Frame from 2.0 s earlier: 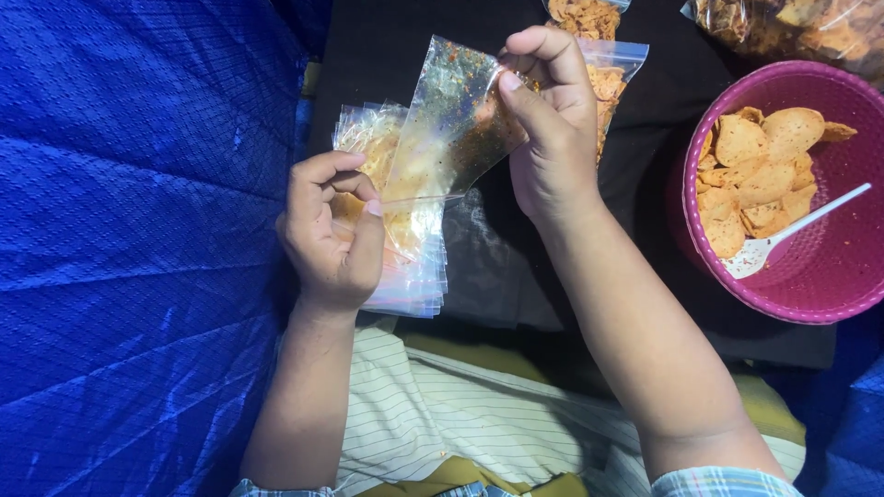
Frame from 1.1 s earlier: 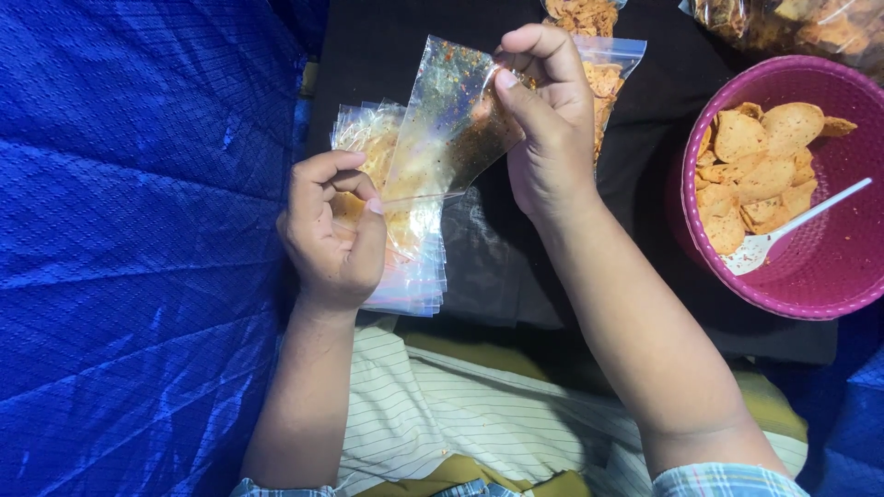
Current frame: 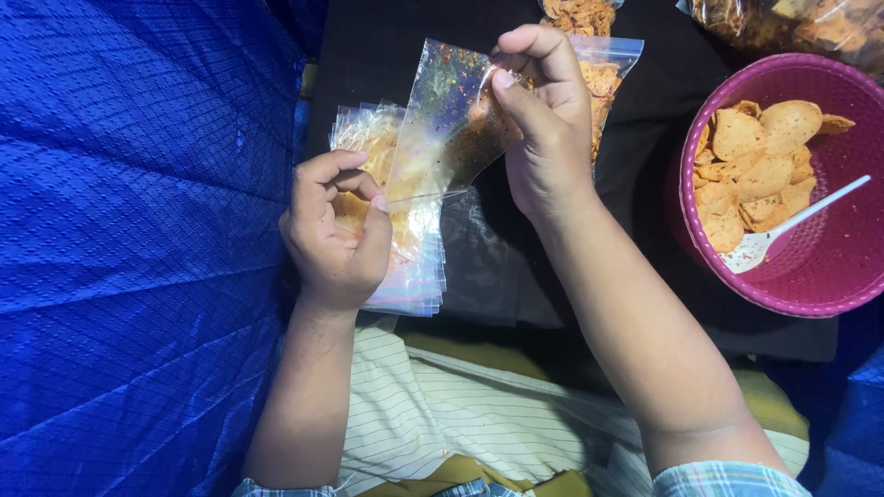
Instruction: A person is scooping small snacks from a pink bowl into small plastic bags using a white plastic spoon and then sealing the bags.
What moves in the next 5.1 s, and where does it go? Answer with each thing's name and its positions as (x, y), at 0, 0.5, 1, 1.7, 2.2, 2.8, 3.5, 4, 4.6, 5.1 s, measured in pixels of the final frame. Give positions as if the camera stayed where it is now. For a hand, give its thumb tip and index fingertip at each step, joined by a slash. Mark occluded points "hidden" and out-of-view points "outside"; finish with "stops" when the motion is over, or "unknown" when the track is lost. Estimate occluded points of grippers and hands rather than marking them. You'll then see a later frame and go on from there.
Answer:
small clear zip bag with seasoning crumbs: (449, 123) (447, 123) (447, 123) (450, 122) (453, 123) (459, 136) (568, 354) (592, 333) (590, 232) (618, 264)
left hand: (376, 206)/(358, 159) (378, 202)/(361, 157) (378, 204)/(361, 159) (379, 204)/(362, 159) (380, 204)/(363, 161) (377, 209)/(368, 175) (478, 348)/(473, 324) (537, 354)/(522, 294) (561, 255)/(547, 212) (571, 256)/(564, 228)
right hand: (497, 87)/(507, 45) (494, 87)/(504, 47) (494, 87)/(504, 47) (494, 95)/(509, 43) (473, 117)/(501, 37) (481, 123)/(507, 55) (629, 353)/(657, 347) (654, 320)/(675, 303) (662, 329)/(709, 293) (632, 350)/(647, 354)

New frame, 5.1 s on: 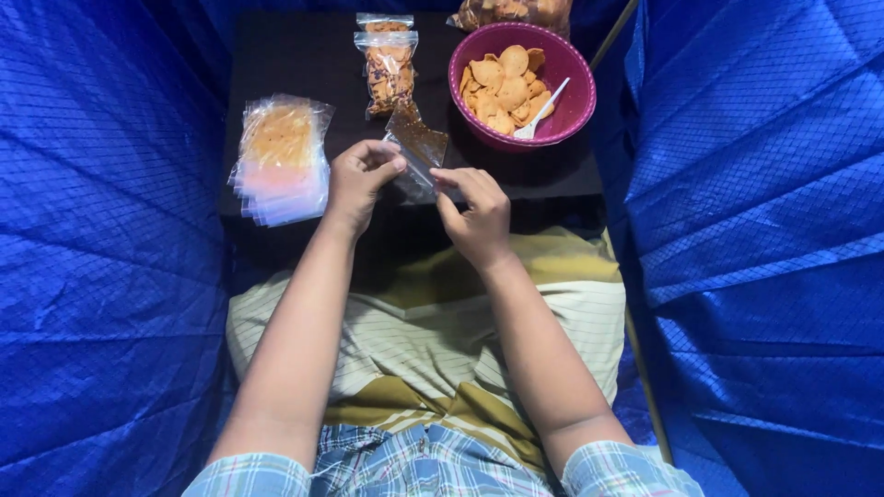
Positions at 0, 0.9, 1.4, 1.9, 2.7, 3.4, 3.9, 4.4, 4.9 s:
small clear zip bag with seasoning crumbs: (417, 146) (414, 140) (418, 137) (416, 141) (418, 158) (410, 172) (406, 173) (412, 172) (413, 169)
left hand: (405, 165)/(396, 150) (416, 170)/(405, 150) (417, 172)/(405, 153) (417, 175)/(404, 157) (412, 172)/(406, 151) (387, 181)/(404, 146) (369, 183)/(398, 155) (363, 168)/(375, 140) (374, 163)/(375, 138)
right hand: (435, 187)/(429, 172) (415, 181)/(412, 142) (414, 182)/(414, 142) (418, 181)/(414, 146) (438, 164)/(431, 142) (442, 174)/(442, 139) (444, 178)/(445, 141) (450, 189)/(457, 153) (459, 186)/(463, 169)

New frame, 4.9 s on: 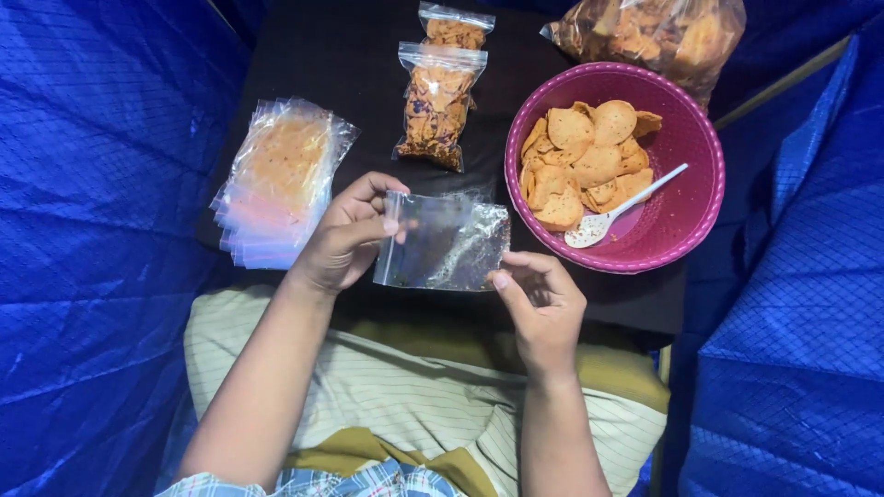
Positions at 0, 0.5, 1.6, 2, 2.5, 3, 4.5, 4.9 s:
small clear zip bag with seasoning crumbs: (442, 243) (451, 240) (451, 242) (448, 246) (436, 254) (442, 279) (459, 305) (459, 302)
left hand: (393, 227)/(404, 189) (414, 224)/(396, 218) (408, 229)/(407, 210) (399, 233)/(399, 216) (394, 235)/(398, 216) (414, 257)/(432, 234) (445, 314)/(465, 299) (444, 327)/(457, 293)
right hand: (495, 278)/(507, 255) (493, 279)/(502, 257) (497, 291)/(512, 243) (495, 291)/(511, 248) (478, 285)/(503, 237) (446, 317)/(487, 239) (423, 342)/(478, 267) (441, 333)/(477, 272)

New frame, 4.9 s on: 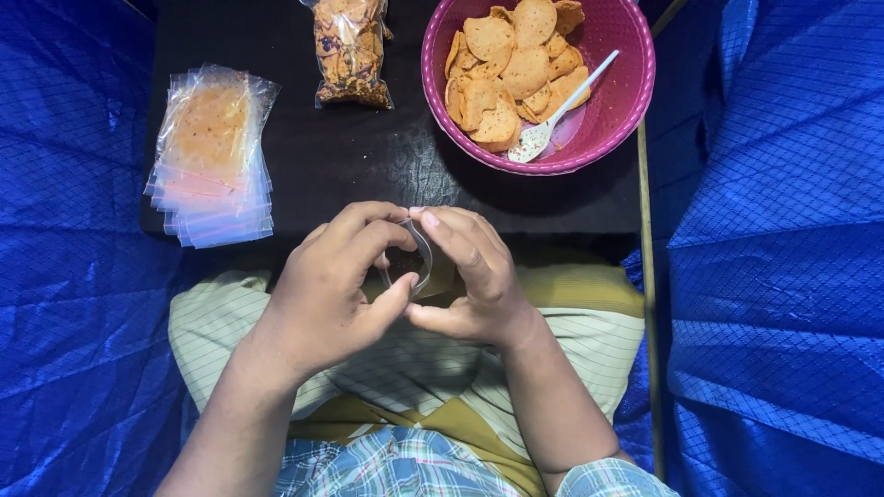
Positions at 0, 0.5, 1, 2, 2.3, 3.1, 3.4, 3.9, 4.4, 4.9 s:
small clear zip bag with seasoning crumbs: (413, 260) (418, 256) (418, 255) (441, 255) (433, 261) (419, 330) (423, 374) (425, 430) (412, 439) (401, 393)
left hand: (402, 287)/(407, 250) (411, 293)/(401, 276) (409, 291)/(403, 283) (437, 340)/(414, 202) (439, 315)/(426, 208) (423, 367)/(428, 286) (439, 425)/(442, 333) outside/(448, 369) outside/(442, 372) (435, 477)/(431, 334)
right hand: (408, 296)/(421, 223) (415, 286)/(431, 218) (415, 287)/(429, 213) (422, 297)/(472, 200) (413, 309)/(436, 222) (430, 342)/(433, 299) (448, 370)/(428, 336) (442, 420)/(415, 379) (434, 421)/(410, 375) (424, 375)/(403, 327)

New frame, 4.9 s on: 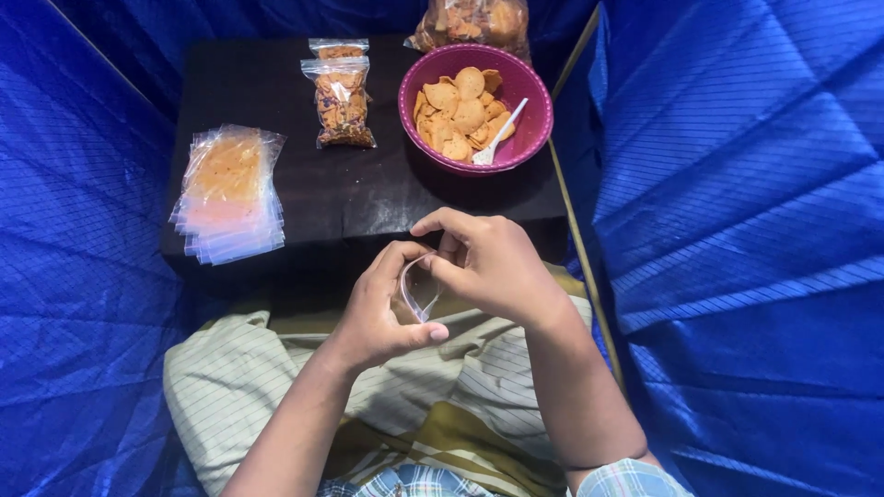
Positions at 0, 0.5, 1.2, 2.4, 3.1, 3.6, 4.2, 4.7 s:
small clear zip bag with seasoning crumbs: (420, 289) (402, 226) (405, 173) (399, 173) (403, 176) (409, 161) stops
white plastic spoon: (499, 135) (499, 135) (499, 135) (499, 135) (499, 135) (511, 139) (506, 151) (533, 101)
left hand: (451, 339)/(433, 262) (432, 273)/(419, 204) (438, 216)/(398, 140) (427, 210)/(394, 140) (441, 209)/(398, 130) (457, 202)/(390, 120) (464, 205)/(395, 122) (458, 199)/(397, 126)
right hand: (435, 264)/(418, 236) (417, 200)/(401, 175) (439, 198)/(414, 180) (442, 208)/(431, 194) (534, 127)/(532, 112) (512, 117)/(523, 120) (503, 120)/(518, 132) (546, 95)/(541, 81)

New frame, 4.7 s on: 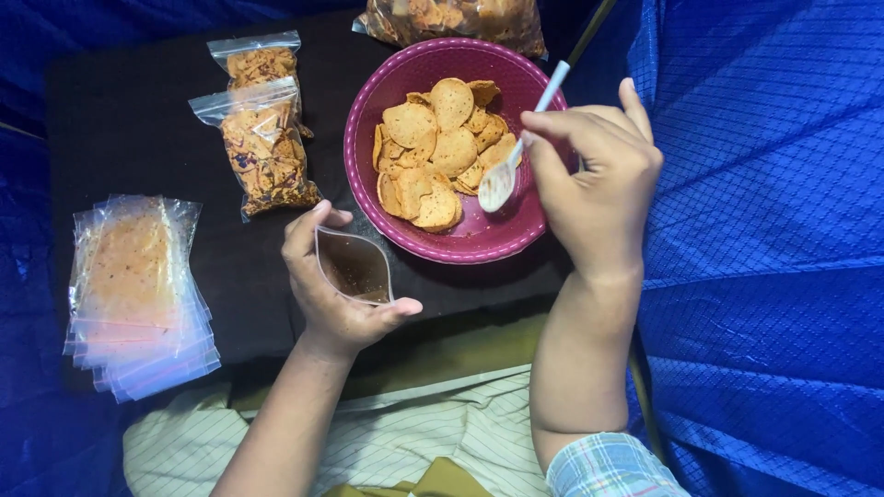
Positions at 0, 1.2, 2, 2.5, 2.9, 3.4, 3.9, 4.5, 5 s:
small clear zip bag with seasoning crumbs: (352, 266) (286, 246) (319, 245) (335, 246) (344, 239) (359, 235) (362, 229) stops
white plastic spoon: (518, 149) (509, 200) (487, 198) (482, 183) (469, 179) (461, 188) (443, 206) stops
left hand: (422, 304)/(324, 209) (372, 268)/(254, 186) (396, 276)/(290, 188) (408, 290)/(313, 186) (408, 296)/(317, 181) (420, 280)/(323, 181) (418, 272)/(336, 176) (413, 262)/(336, 176) (422, 269)/(332, 165)
right hand: (537, 135)/(527, 120) (525, 178)/(524, 174) (513, 169)/(513, 163) (510, 165)/(520, 154) (503, 169)/(510, 161) (494, 178)/(498, 171) (471, 206)/(471, 201) (475, 210)/(475, 205) (486, 219)/(480, 212)

